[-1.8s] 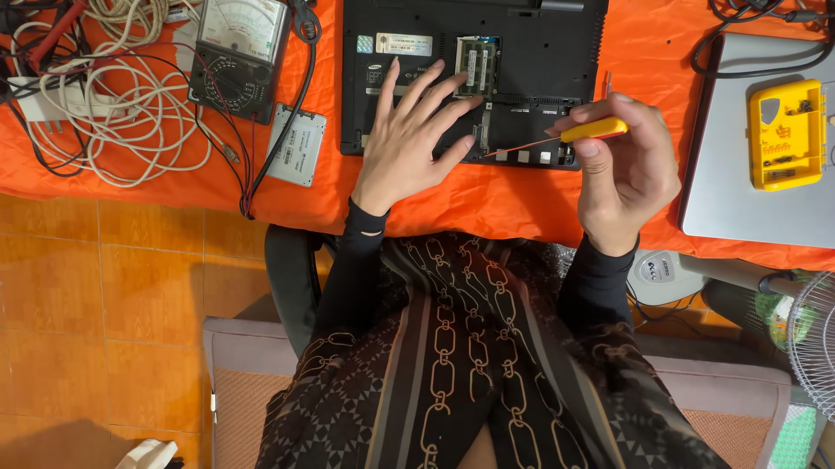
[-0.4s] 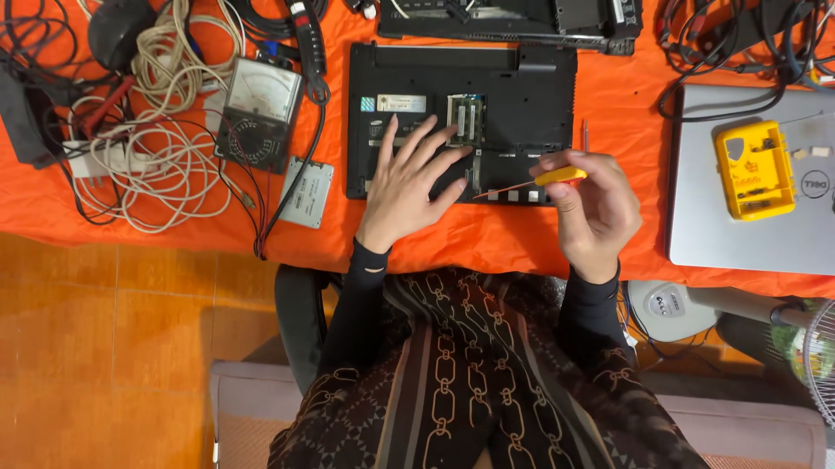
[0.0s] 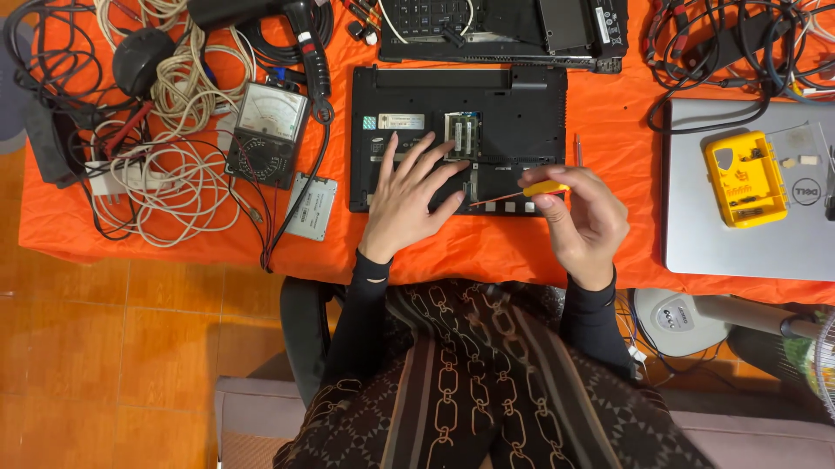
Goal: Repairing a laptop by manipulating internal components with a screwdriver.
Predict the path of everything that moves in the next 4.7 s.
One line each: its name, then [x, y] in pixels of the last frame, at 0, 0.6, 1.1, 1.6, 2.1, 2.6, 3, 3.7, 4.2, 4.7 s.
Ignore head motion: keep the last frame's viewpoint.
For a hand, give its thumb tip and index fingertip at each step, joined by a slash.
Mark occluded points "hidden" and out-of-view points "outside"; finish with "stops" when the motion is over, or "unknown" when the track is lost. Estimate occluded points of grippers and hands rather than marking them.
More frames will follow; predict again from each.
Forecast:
yellow and red handled screwdriver: [530, 190] [536, 192] [546, 193] [550, 194] [550, 196] [547, 199] [546, 197] [545, 199] [548, 197] [554, 197]
right hand: [539, 196]/[552, 170] [543, 198]/[556, 176] [549, 200]/[571, 175] [550, 200]/[578, 175] [554, 201]/[584, 178] [548, 205]/[576, 181] [547, 205]/[572, 181] [548, 206]/[570, 182] [550, 201]/[579, 179] [558, 203]/[588, 180]

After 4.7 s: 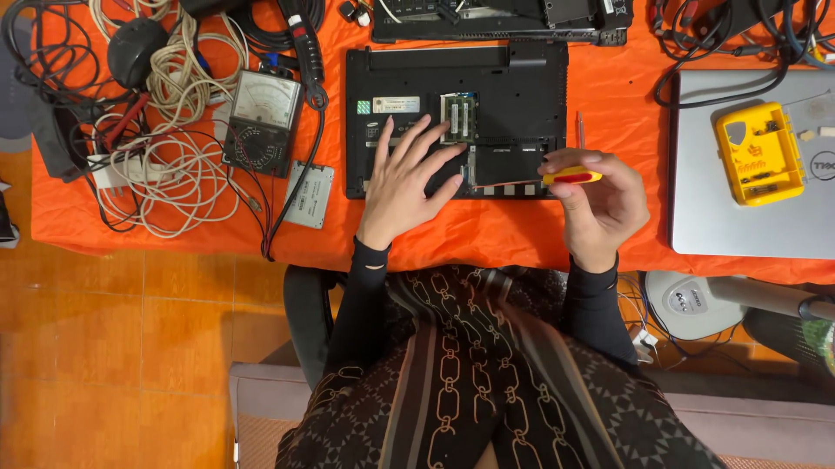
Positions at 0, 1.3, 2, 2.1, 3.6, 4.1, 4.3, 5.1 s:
yellow and red handled screwdriver: [551, 179] outside outside outside outside outside [771, 34] [622, 26]
left hand: [460, 179]/[459, 150] [471, 170]/[475, 142] [472, 169]/[477, 140] [473, 168]/[478, 139] [482, 199]/[466, 128] [478, 201]/[451, 118] [480, 203]/[454, 119] [429, 10]/[437, 2]
right hand: [555, 185]/[585, 160] outside outside outside outside outside [816, 16]/outside outside/[645, 1]

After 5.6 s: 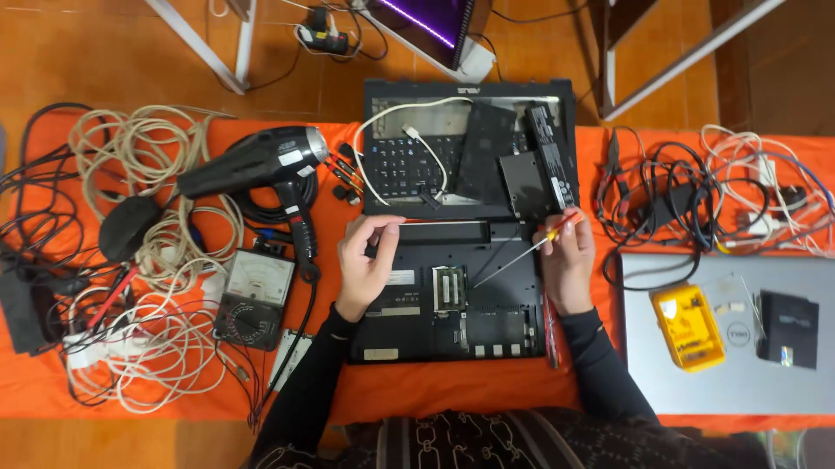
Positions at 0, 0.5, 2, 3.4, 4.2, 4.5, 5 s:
yellow and red handled screwdriver: [549, 236] [546, 241] [544, 247] [493, 305] [467, 316] [459, 316] [461, 338]
left hand: [394, 225]/[398, 219] [386, 225]/[394, 220] [393, 232]/[403, 225] [451, 297]/[459, 251] [443, 300]/[446, 257] [437, 294]/[440, 254] [435, 294]/[446, 254]
right hand: [568, 224]/[565, 215] [569, 227]/[564, 216] [570, 230]/[563, 223] [488, 318]/[492, 293] [456, 330]/[451, 310] [452, 332]/[445, 314] [451, 356]/[445, 334]

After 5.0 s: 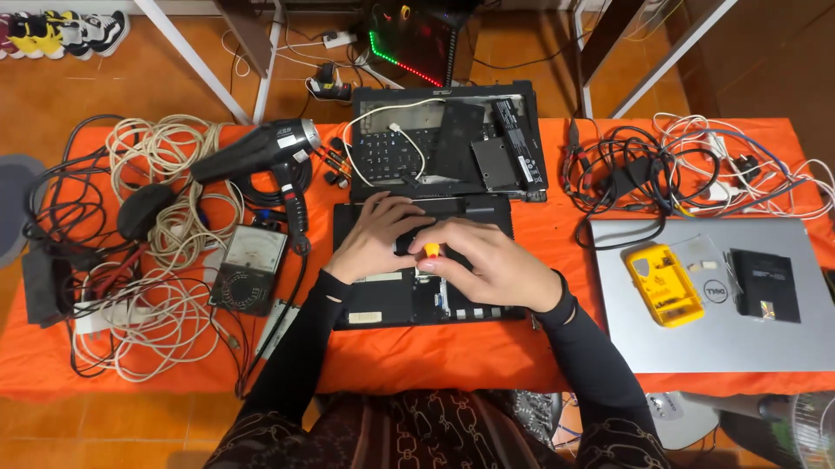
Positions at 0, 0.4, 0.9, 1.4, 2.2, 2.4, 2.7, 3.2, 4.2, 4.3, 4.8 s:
yellow and red handled screwdriver: [431, 251] [430, 239] [436, 244] [457, 225] [433, 231] [430, 231] [422, 253] [422, 251] [410, 265] [407, 258] [405, 273]
right hand: [423, 268]/[417, 250] [426, 255]/[418, 238] [430, 259]/[423, 241] [447, 239]/[451, 221] [422, 240]/[431, 232] [420, 242]/[425, 232] [418, 265]/[414, 254] [422, 254]/[409, 248] [418, 263]/[380, 264] [410, 267]/[378, 252] [405, 294]/[377, 273]

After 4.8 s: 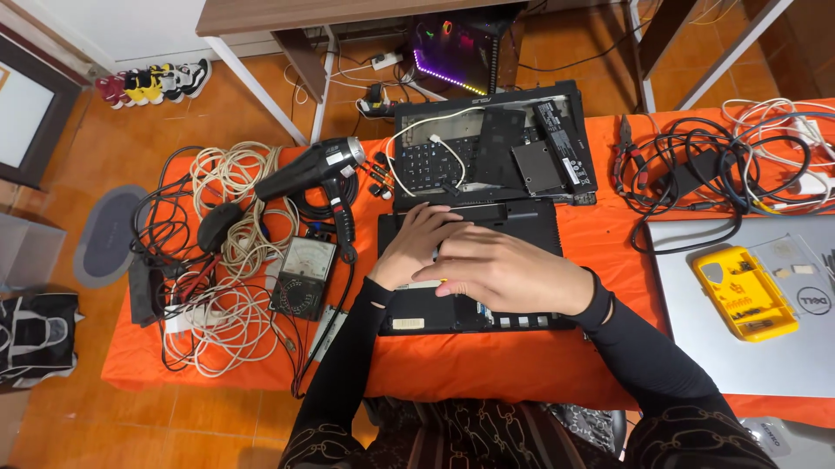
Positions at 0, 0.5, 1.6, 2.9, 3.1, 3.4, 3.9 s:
right hand: [444, 300]/[416, 279] [444, 302]/[426, 286] [459, 288]/[427, 279] [456, 306]/[424, 297] [455, 294]/[423, 277] [454, 292]/[423, 280] [458, 284]/[422, 273]

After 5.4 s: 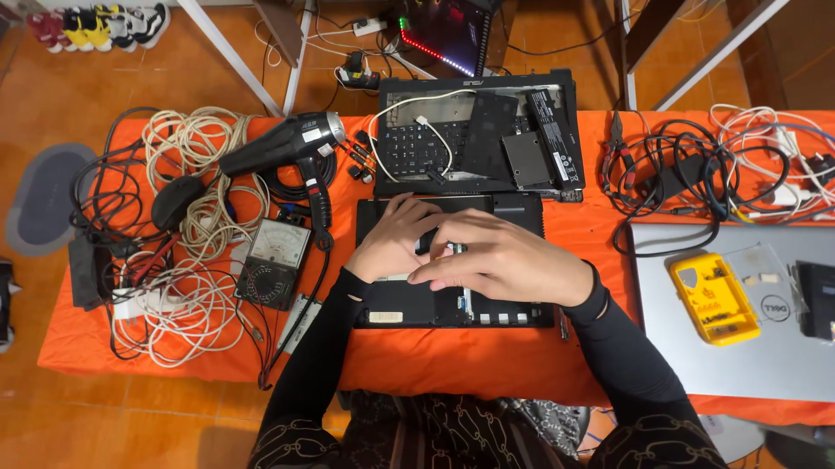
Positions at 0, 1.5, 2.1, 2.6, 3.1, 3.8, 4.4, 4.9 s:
yellow and red handled screwdriver: [437, 280] [436, 281] [447, 259] [442, 258] [438, 267] [440, 266] [440, 274] [436, 272]
right hand: [439, 298]/[414, 282] [441, 303]/[416, 283] [446, 278]/[420, 260] [444, 275]/[418, 258] [440, 283]/[414, 264] [441, 281]/[413, 264] [442, 289]/[413, 272] [442, 285]/[411, 272]

